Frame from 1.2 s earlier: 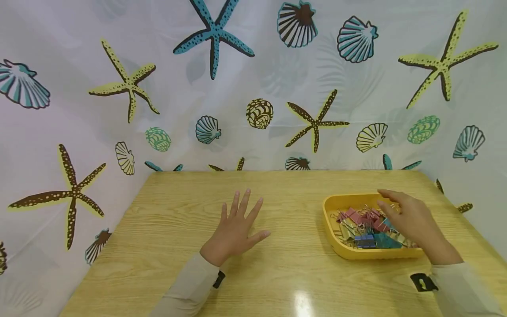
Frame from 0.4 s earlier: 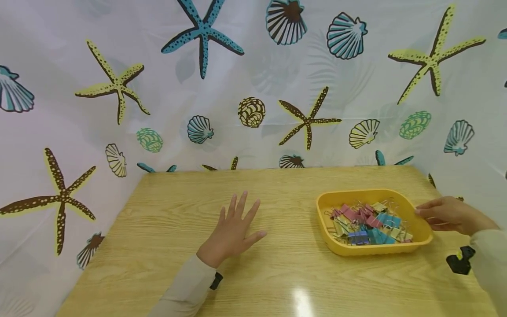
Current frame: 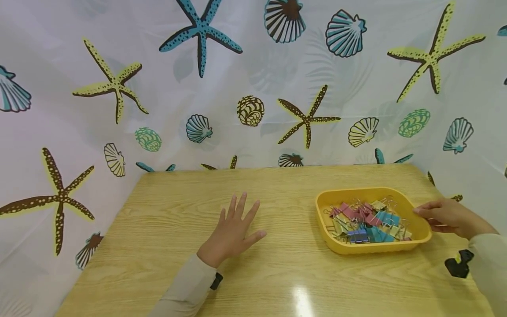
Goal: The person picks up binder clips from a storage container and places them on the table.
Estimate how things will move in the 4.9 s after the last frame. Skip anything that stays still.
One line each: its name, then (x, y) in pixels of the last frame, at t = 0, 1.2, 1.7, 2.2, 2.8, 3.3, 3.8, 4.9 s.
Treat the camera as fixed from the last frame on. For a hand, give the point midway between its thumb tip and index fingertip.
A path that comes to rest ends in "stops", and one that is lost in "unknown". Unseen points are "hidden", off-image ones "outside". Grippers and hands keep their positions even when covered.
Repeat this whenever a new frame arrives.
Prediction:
large pale yellow binder clip: (341, 223) (341, 223) (341, 223) (341, 223) (347, 225) (349, 225) (349, 224) (322, 194)

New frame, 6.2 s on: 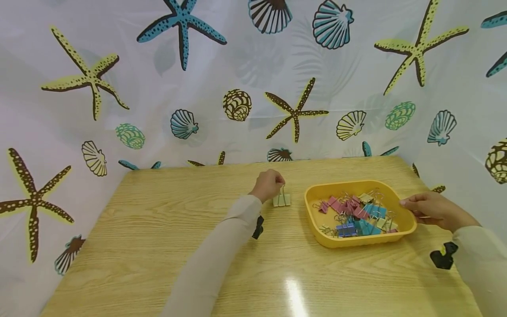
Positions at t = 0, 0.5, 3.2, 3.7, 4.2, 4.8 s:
left hand: (283, 183) (283, 180) (357, 222) (357, 222) (366, 217) (369, 200)

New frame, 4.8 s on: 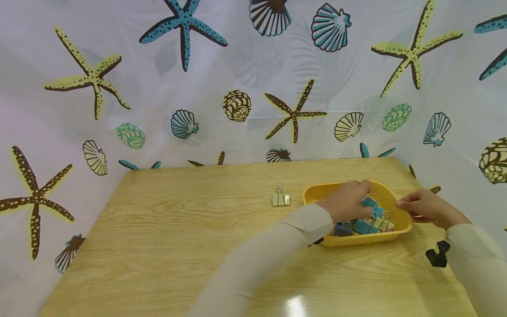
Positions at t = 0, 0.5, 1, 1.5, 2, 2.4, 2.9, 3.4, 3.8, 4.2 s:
light blue binder clip: (368, 203) (347, 184) (312, 178) (278, 186) (260, 202) (262, 202) stops
left hand: (366, 200) (346, 176) (311, 168) (281, 176) (270, 194) stops

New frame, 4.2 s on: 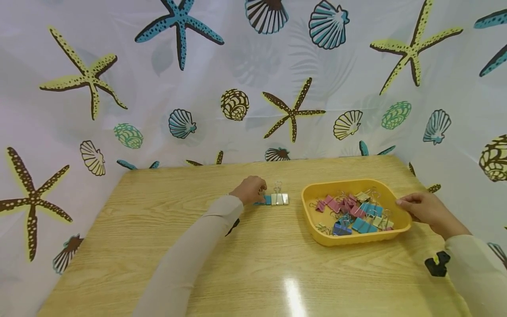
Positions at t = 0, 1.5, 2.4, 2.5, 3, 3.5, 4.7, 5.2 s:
dark blue binder clip: (341, 229) (341, 229) (341, 229) (341, 229) (341, 229) (342, 229) (344, 217) (343, 210)
left hand: (267, 194) (295, 185) (348, 209) (349, 211) (348, 216) (348, 214) (349, 204) (348, 197)

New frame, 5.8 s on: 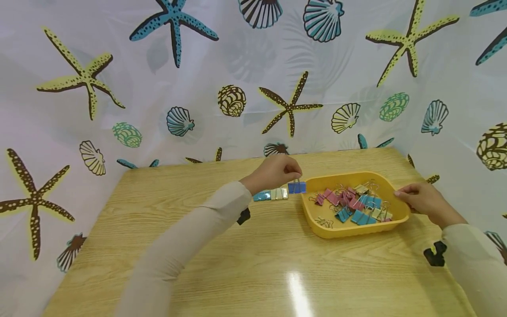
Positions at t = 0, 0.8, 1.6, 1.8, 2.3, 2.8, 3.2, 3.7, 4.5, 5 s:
dark blue binder clip: (297, 188) (246, 196) stops
left hand: (300, 176) (251, 184) (250, 185) (251, 184) (251, 183) (251, 183) (251, 183) (276, 181) (338, 202) (336, 211)

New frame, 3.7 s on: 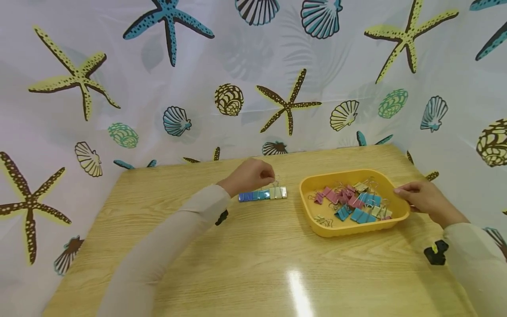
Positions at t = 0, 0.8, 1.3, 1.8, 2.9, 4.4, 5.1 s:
small pale yellow binder clip: hidden hidden hidden hidden hidden (263, 191) (231, 195)
left hand: (275, 181) (337, 201) (335, 210) (332, 215) (337, 208) (269, 181) (237, 186)

